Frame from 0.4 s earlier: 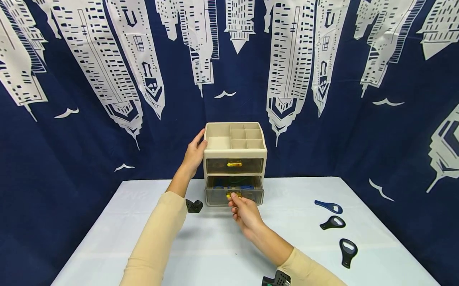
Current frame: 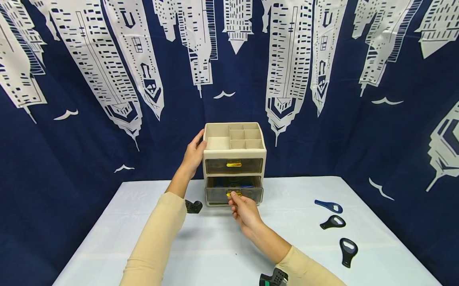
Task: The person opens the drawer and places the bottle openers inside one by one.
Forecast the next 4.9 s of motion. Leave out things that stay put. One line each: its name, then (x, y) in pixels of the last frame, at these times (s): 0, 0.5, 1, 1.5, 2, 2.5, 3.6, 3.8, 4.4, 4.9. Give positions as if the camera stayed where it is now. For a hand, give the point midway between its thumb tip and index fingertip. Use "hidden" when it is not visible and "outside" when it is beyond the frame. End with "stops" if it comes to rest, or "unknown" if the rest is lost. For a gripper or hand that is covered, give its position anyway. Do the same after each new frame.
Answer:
translucent gray drawer with gold handle: hidden (231, 199) (231, 199) (231, 199) (231, 199) (231, 199) (233, 200) (234, 201) (235, 205) (235, 210)
right hand: (235, 195) (236, 191) (234, 186) (234, 182) (234, 184) (236, 199) (237, 201) (238, 203) (238, 209) (238, 214)

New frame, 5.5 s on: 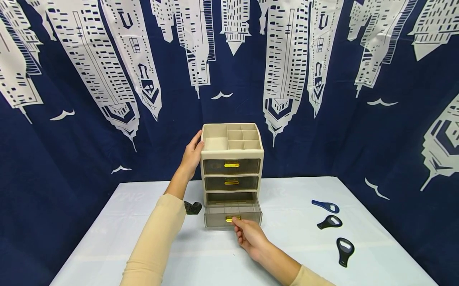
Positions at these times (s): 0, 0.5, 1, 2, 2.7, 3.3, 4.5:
black bottle opener: (345, 251) (345, 251) (345, 251) (345, 251) (345, 251) (344, 251) (312, 219)
right hand: (236, 221) (237, 226) (242, 235) (300, 219) (337, 236) (345, 249) (314, 222)

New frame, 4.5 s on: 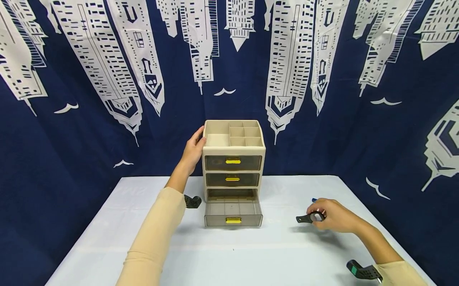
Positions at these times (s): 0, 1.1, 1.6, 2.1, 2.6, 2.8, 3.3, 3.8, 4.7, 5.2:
black bottle opener: (312, 217) (247, 199) (232, 203) (228, 197) stops
right hand: (314, 220) (253, 200) (237, 203) (234, 194) (250, 194) (254, 193) (273, 201) (304, 206) (323, 211) (328, 221)

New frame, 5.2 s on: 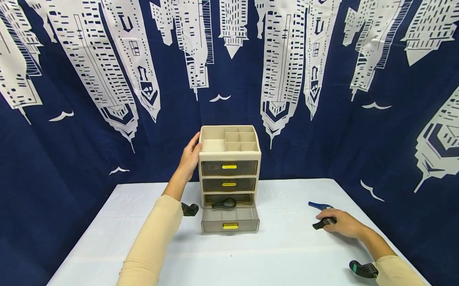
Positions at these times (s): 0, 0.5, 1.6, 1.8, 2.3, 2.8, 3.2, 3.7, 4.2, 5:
black bottle opener: (326, 222) (322, 221) (289, 206) (280, 203) (237, 203) (223, 203) (219, 202) (216, 219) stops
right hand: (324, 225) (324, 224) (291, 208) (281, 205) (246, 205) (228, 205) (223, 205) (219, 202) (229, 198) (255, 195)

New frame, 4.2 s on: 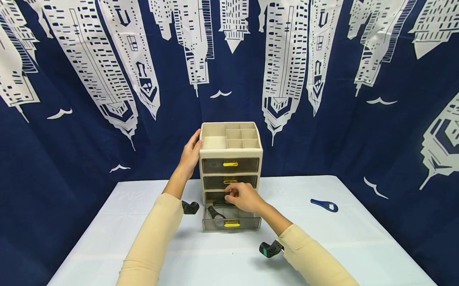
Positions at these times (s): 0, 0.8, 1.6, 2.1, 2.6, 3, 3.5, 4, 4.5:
blue bottle opener: (326, 205) (326, 205) (326, 205) (326, 205) (326, 205) (324, 203) (323, 205) (321, 201) (304, 194)
right hand: (230, 196) (256, 193) (284, 188) (300, 190) (316, 194) (322, 202) (324, 206) (321, 202) (304, 193)

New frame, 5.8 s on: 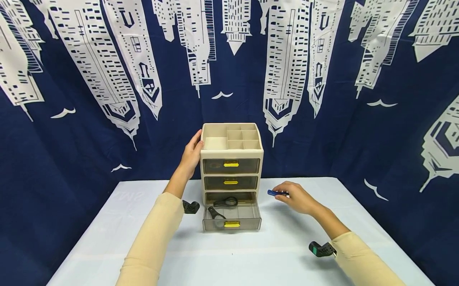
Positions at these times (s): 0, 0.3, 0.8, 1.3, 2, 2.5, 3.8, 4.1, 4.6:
translucent gray drawer with gold handle: (232, 216) (232, 216) (232, 216) (232, 216) (232, 216) (232, 216) (231, 209) (231, 208) (231, 206)
black bottle opener: (217, 217) (217, 217) (217, 217) (217, 217) (217, 217) (217, 217) (217, 210) stops
blue bottle opener: (279, 194) (269, 196) (249, 199) (237, 215) (237, 215) (237, 215) (239, 208) (237, 204) hidden
right hand: (279, 195) (269, 197) (249, 201) (238, 199) (237, 220) (232, 235) (232, 215) (231, 212) (232, 209)

